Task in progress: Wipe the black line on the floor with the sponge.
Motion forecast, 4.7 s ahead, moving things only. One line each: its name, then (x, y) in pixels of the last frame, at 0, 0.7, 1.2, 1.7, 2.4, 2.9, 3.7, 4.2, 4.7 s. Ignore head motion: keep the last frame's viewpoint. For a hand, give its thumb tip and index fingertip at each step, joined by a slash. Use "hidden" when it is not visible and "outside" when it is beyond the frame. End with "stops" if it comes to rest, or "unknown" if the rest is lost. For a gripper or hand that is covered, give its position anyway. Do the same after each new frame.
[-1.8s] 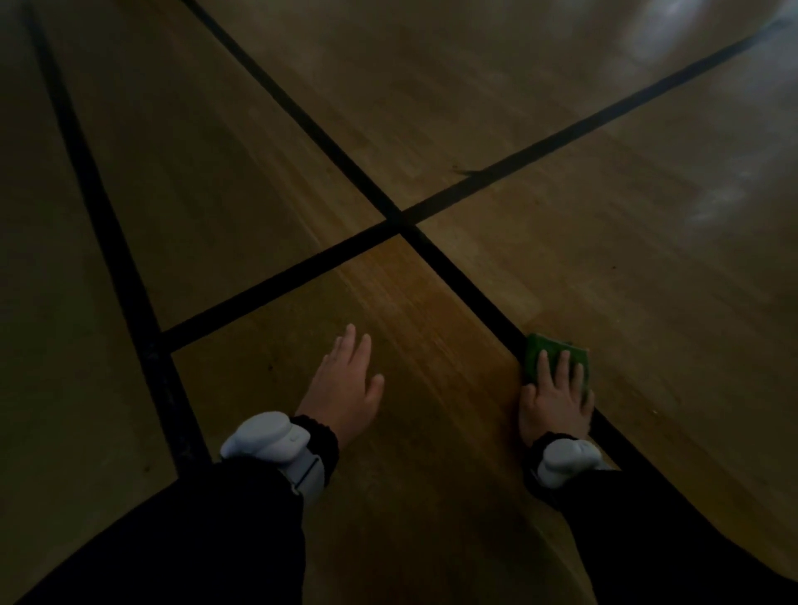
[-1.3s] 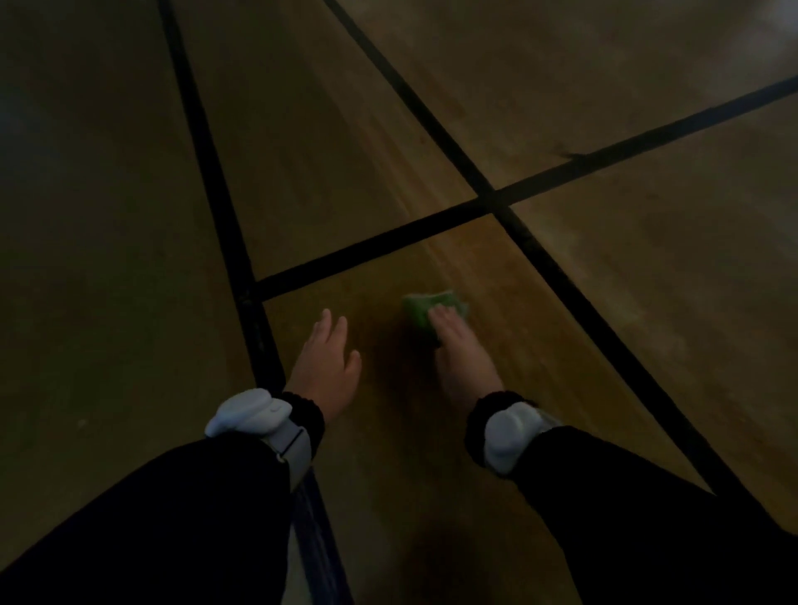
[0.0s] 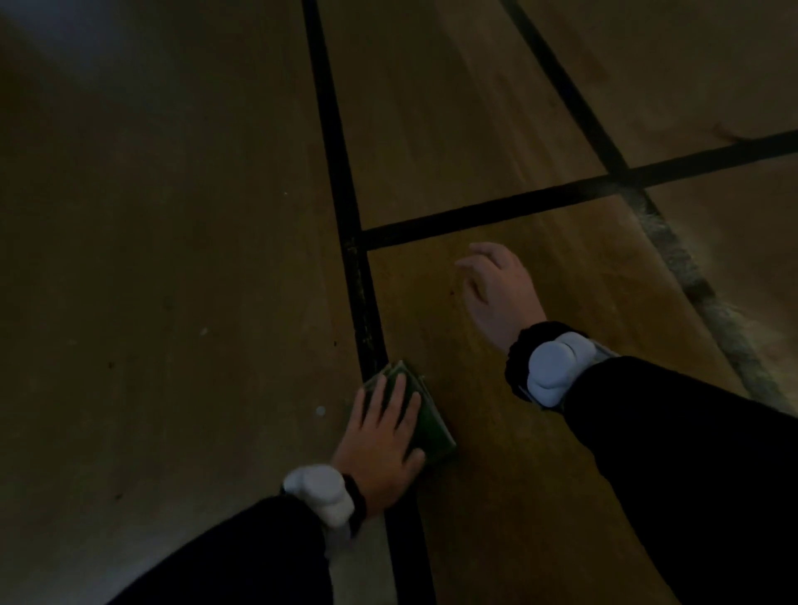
green sponge cloth: (409, 414) (374, 286) (365, 259) (329, 239) (433, 209) outside outside (561, 30) (561, 58)
left hand: (421, 436)/(414, 385) (397, 298)/(391, 263) (330, 280)/(330, 263) (325, 279)/(327, 256) (351, 217)/(353, 191) outside outside (553, 36)/(575, 24) (544, 61)/(554, 62)
right hand: (465, 281)/(457, 264) (408, 220)/(404, 203) (356, 291)/(345, 261) (322, 278)/(309, 242) (446, 217)/(441, 223) outside outside (558, 21)/(565, 22) (560, 67)/(565, 63)

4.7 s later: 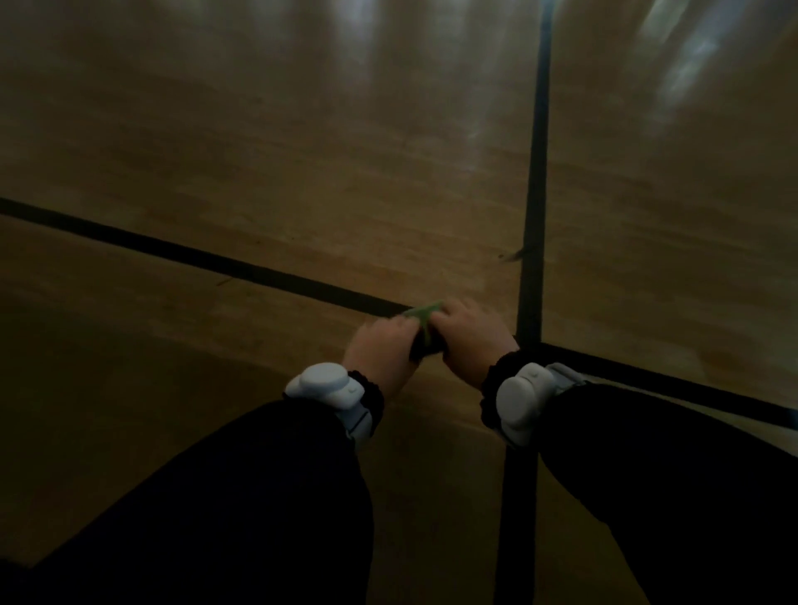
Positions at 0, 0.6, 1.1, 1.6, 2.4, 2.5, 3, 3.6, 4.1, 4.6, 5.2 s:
green sponge cloth: (425, 328) (432, 395) (385, 321) (446, 360) (474, 452) (430, 428) (384, 427) (270, 430) (432, 539) (244, 513) outside
left hand: (418, 345)/(418, 333) (461, 428)/(476, 397) (422, 333)/(411, 306) (484, 391)/(479, 358) (495, 501)/(504, 458) (456, 465)/(462, 423) (431, 469)/(425, 419) (317, 443)/(308, 405) outside/(464, 547) (295, 532)/(290, 482) outside
right hand: (438, 339)/(426, 325) (460, 342)/(464, 349) (491, 310)/(492, 317) (446, 315)/(448, 323) (425, 330)/(425, 338) (418, 334)/(420, 343) (400, 329)/(400, 339) (351, 352)/(357, 356) (321, 379)/(328, 381) (302, 413)/(312, 409) (273, 438)/(284, 435)

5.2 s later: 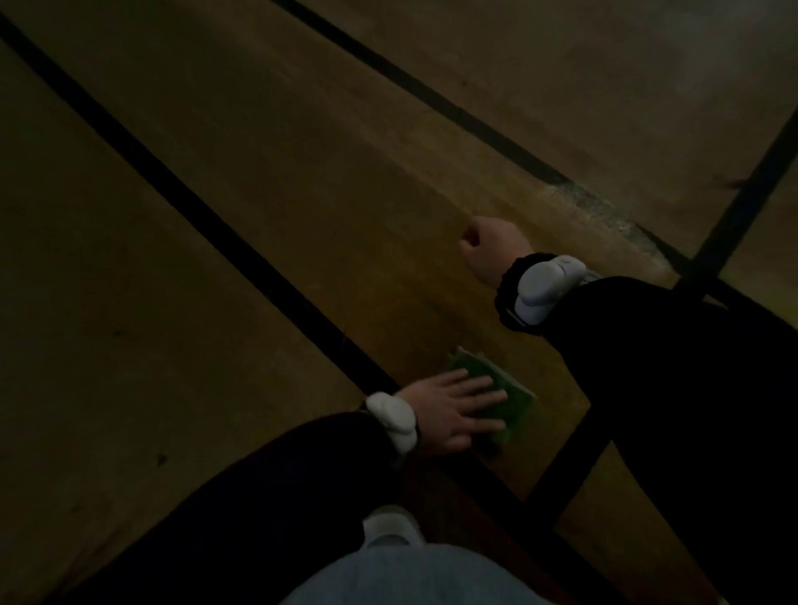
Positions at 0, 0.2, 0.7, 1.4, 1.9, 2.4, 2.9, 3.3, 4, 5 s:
green sponge cloth: (489, 395) (402, 304) (370, 242) (475, 238) (466, 238) (491, 192) (517, 160) (527, 132) (344, 185) (298, 226)
left hand: (470, 438)/(497, 419) (413, 332)/(427, 304) (406, 255)/(391, 230) (477, 175)/(480, 165) (478, 90)/(468, 73) (491, 112)/(478, 96) (486, 137)/(473, 122) (441, 147)/(426, 132) (409, 152)/(393, 141) (358, 198)/(342, 190)
right hand: (461, 236)/(463, 242) (477, 237)/(479, 242) (483, 247)/(485, 252) (518, 148)/(521, 158) (474, 247)/(446, 226) (470, 208)/(459, 184) (496, 187)/(485, 166) (492, 144)/(503, 131) (359, 228)/(348, 206) (333, 264)/(321, 239)

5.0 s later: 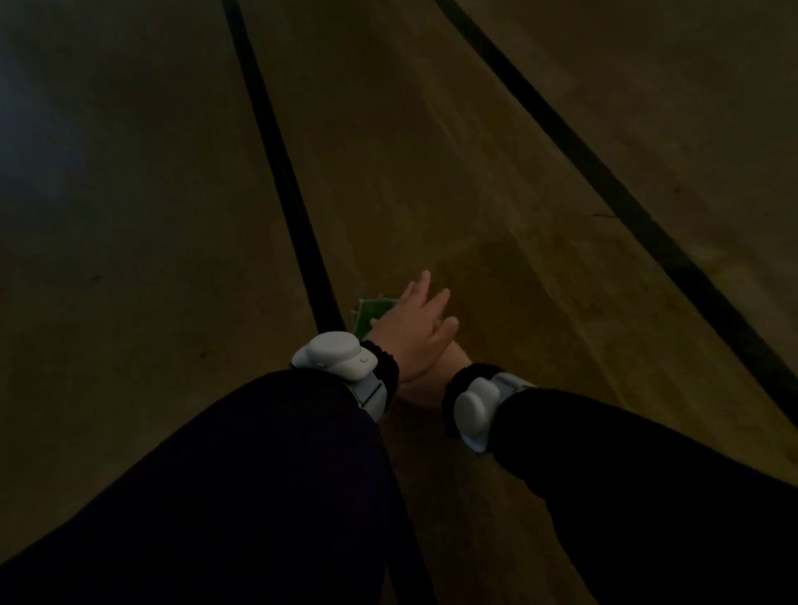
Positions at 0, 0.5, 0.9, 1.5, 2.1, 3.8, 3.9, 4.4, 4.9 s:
green sponge cloth: (378, 319) (462, 248) (316, 346) (494, 250) (421, 330) (581, 222) (567, 201) (510, 112) (536, 216)
left hand: (454, 315)/(444, 289) (393, 322)/(382, 294) (386, 321)/(375, 297) (389, 334)/(374, 307) (436, 323)/(422, 299) (588, 290)/(623, 269) unknown
right hand: (401, 371)/(404, 330) (417, 276)/(436, 241) (326, 417)/(319, 383) (466, 269)/(473, 243) (393, 389)/(383, 346) (620, 173)/(655, 180) (611, 165)/(642, 174) (600, 143)/(611, 164) (570, 120)/(581, 142)

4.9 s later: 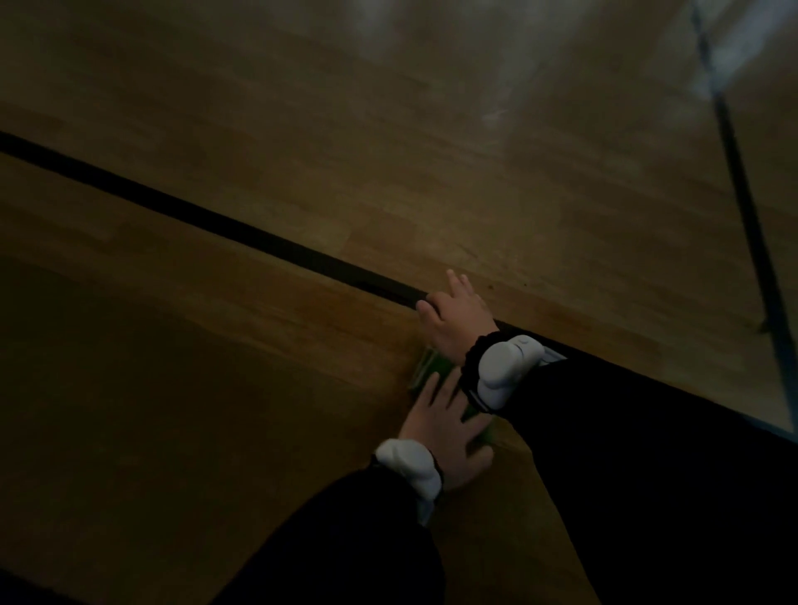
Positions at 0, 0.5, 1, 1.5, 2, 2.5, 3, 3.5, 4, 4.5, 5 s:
green sponge cloth: (444, 388) (285, 339) (347, 415) (283, 421) (166, 450) (215, 486) (284, 373) (282, 353) (281, 334) (135, 421) (231, 380)
left hand: (500, 434)/(487, 399) (331, 370)/(325, 330) (412, 462)/(411, 415) (329, 472)/(334, 420) (205, 476)/(213, 430) (134, 467)/(166, 472) (96, 455)/(132, 444) (113, 432)/(143, 419) (77, 448)/(113, 436) (60, 441)/(96, 432) (113, 439)/(137, 425)
right hand: (420, 298)/(425, 300) (391, 324)/(401, 310) (345, 385)/(354, 362) (332, 395)/(340, 364) (288, 445)/(285, 394) (186, 561)/(187, 489) (266, 411)/(273, 364) (125, 582)/(105, 544) (272, 361)/(288, 332) (111, 495)/(93, 455) (250, 410)/(224, 382)

